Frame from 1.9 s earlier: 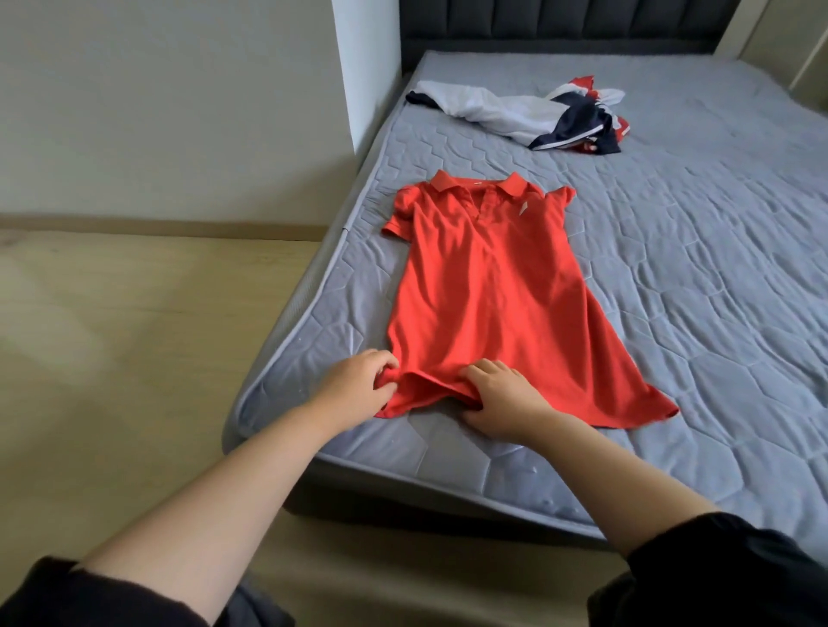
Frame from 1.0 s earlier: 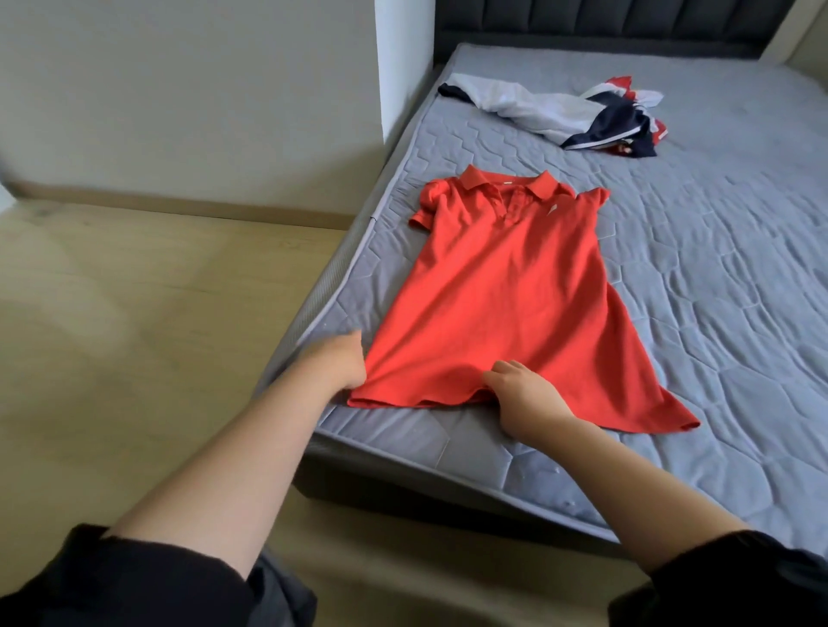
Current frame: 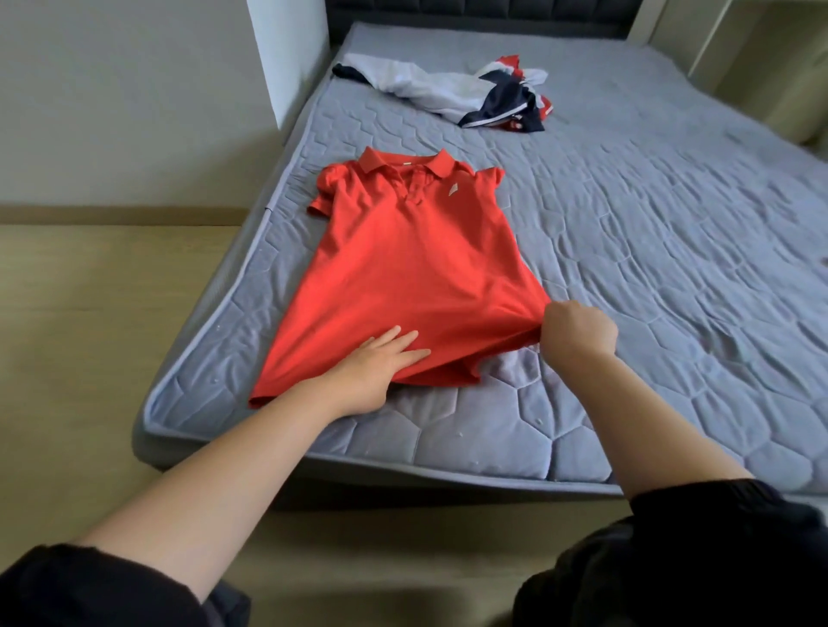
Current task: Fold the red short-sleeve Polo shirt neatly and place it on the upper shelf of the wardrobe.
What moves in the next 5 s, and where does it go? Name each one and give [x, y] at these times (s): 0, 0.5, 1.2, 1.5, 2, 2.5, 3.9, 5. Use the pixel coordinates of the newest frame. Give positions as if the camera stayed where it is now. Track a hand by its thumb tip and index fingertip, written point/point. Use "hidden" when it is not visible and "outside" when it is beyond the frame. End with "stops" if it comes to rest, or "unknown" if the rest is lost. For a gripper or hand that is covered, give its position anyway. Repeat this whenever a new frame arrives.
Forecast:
red short-sleeve polo shirt: [408, 269] [411, 264] [414, 274] [415, 274] [414, 274] [417, 271] [421, 281] [424, 285]
left hand: [368, 376]/[429, 341] [335, 342]/[362, 332] [345, 393]/[334, 385] [356, 350]/[331, 349] [325, 372]/[342, 360] [277, 378]/[304, 357] [337, 351]/[325, 362] [438, 241]/[427, 214]
right hand: [565, 329]/[555, 317] [591, 316]/[587, 312] [474, 401]/[476, 334] [439, 379]/[449, 350] [436, 377]/[448, 368] [529, 359]/[521, 348] [528, 357]/[545, 358] [482, 259]/[502, 260]

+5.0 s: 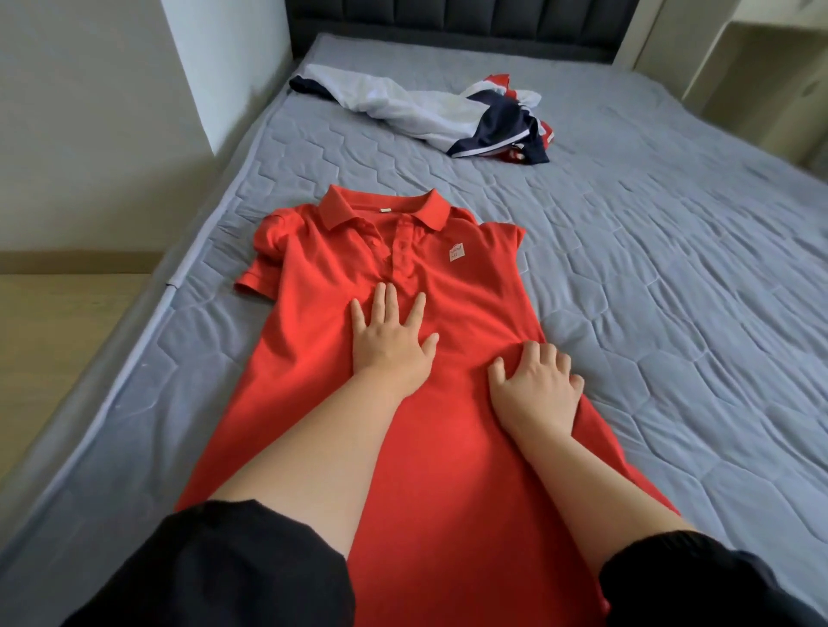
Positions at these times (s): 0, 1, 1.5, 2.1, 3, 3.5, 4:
red short-sleeve polo shirt: [414, 394] [410, 377] [409, 379] [409, 382] [403, 376] stops
right hand: [500, 357]/[527, 354] [569, 250]/[564, 239] [559, 238]/[553, 244] [564, 266]/[569, 272] [489, 298]/[516, 245] [502, 309]/[515, 275] [514, 327]/[513, 309]

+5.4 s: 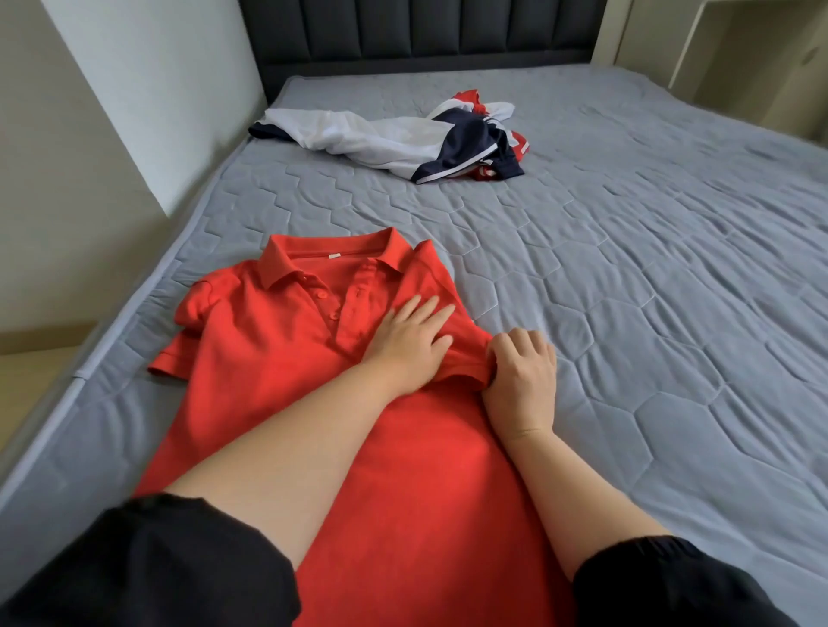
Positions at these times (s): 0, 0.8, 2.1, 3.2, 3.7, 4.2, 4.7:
red short-sleeve polo shirt: [356, 433] [361, 440] [344, 458] [382, 440] [359, 445] [382, 452] [388, 446]
left hand: [446, 334]/[449, 298] [444, 356]/[443, 306] [238, 370]/[216, 326] [129, 337]/[119, 345] [186, 366]/[180, 312] [186, 429]/[175, 432] [130, 379]/[145, 373]
right hand: [500, 368]/[496, 362] [505, 370]/[507, 361] [345, 377]/[360, 321] [266, 404]/[315, 359] [334, 358]/[322, 357] [212, 415]/[213, 399] [276, 338]/[306, 315]

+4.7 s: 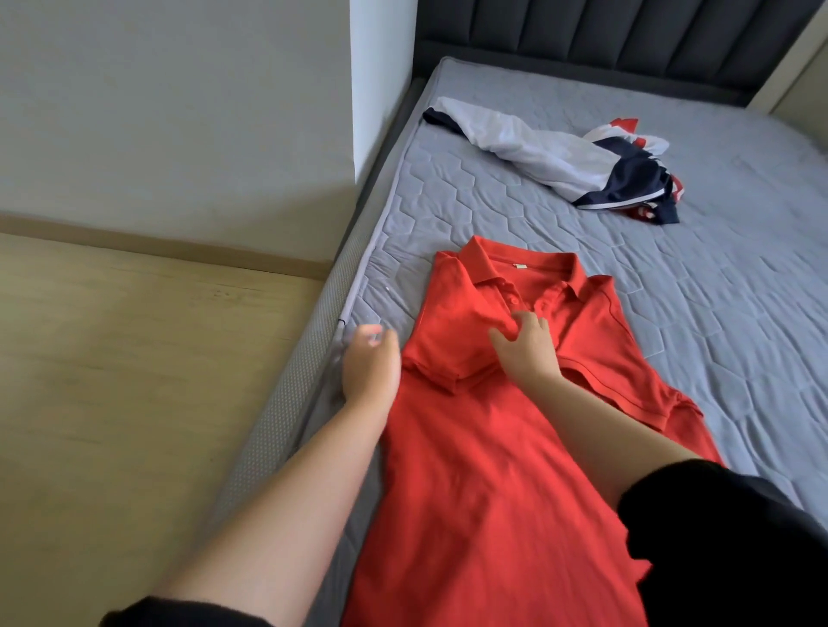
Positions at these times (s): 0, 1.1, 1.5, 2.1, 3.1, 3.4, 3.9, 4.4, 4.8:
red short-sleeve polo shirt: [524, 437] [526, 443] [534, 468] [542, 465] [520, 457] [520, 457] [520, 457] [499, 438] [525, 436]
left hand: [383, 335]/[383, 330] [423, 369]/[403, 333] [410, 414]/[403, 407] [403, 551]/[405, 551] [429, 445]/[428, 402] [500, 375]/[501, 329] [492, 364]/[481, 322] [491, 366]/[482, 323] [479, 337]/[472, 319]
right hand: [491, 333]/[509, 317] [446, 329]/[457, 295] [452, 396]/[465, 356] [459, 419]/[473, 378] [515, 434]/[519, 404] [545, 386]/[557, 348] [532, 295]/[541, 273] [524, 266]/[529, 243] [558, 262]/[552, 260]

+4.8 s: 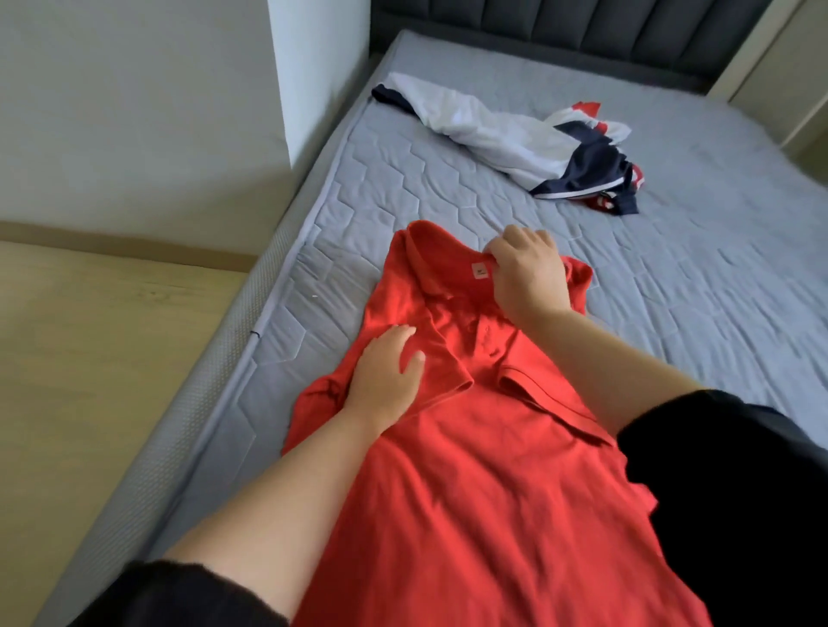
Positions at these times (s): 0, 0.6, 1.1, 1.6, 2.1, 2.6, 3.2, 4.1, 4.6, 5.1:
red short-sleeve polo shirt: [476, 446] [469, 475] [468, 474] [469, 469] [462, 466] [475, 467] [494, 443] [480, 565] [472, 557] [480, 562]
left hand: [415, 347]/[410, 324] [406, 347]/[397, 345] [378, 358]/[386, 357] [357, 330]/[341, 315] [455, 384]/[459, 332] [425, 361]/[415, 304] [387, 251]/[395, 241] [383, 478]/[355, 480] [315, 367]/[302, 372] [372, 368]/[373, 327]
right hand: [501, 261]/[495, 258] [593, 357]/[597, 372] [602, 372]/[605, 389] [613, 375]/[606, 383] [515, 373]/[525, 336] [546, 371]/[532, 313] [623, 285]/[612, 273] [628, 488]/[621, 483] [629, 393]/[625, 406] [642, 388]/[667, 366]

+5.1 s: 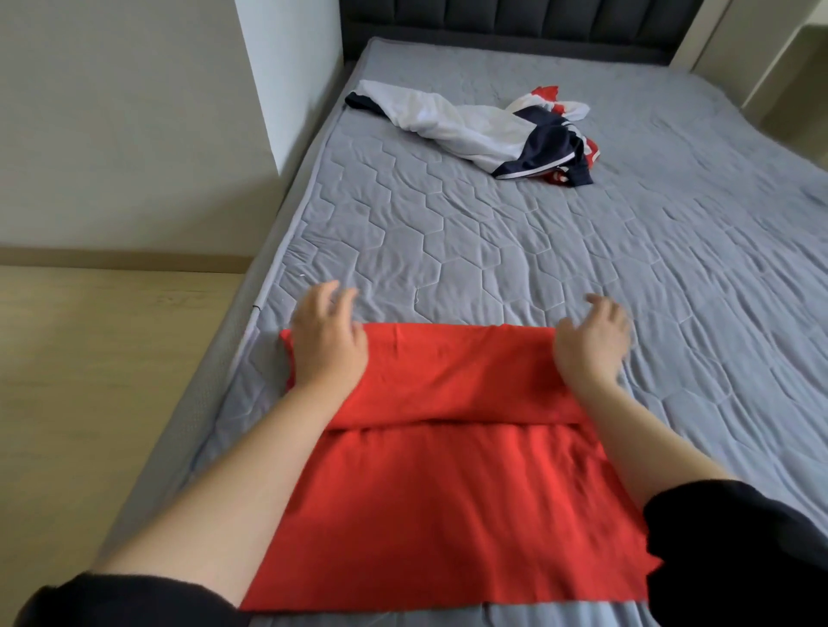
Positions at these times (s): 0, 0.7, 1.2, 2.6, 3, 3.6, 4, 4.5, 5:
red short-sleeve polo shirt: [446, 463] [446, 463] [445, 461] [451, 398] [451, 400] [440, 402] stops
left hand: [350, 320]/[348, 289] [364, 364]/[341, 329] [404, 359]/[398, 325] [320, 428]/[339, 418] [422, 358]/[411, 356] [474, 391]/[472, 347] [472, 389]/[469, 347] [463, 390]/[459, 348] [466, 398]/[463, 353]
right hand: [570, 319]/[591, 301] [565, 369]/[593, 342] [516, 358]/[530, 341] [576, 448]/[568, 421] [601, 382]/[595, 397] [625, 384]/[619, 402] [595, 396]/[590, 413] [644, 444]/[646, 459] [524, 398]/[535, 367]

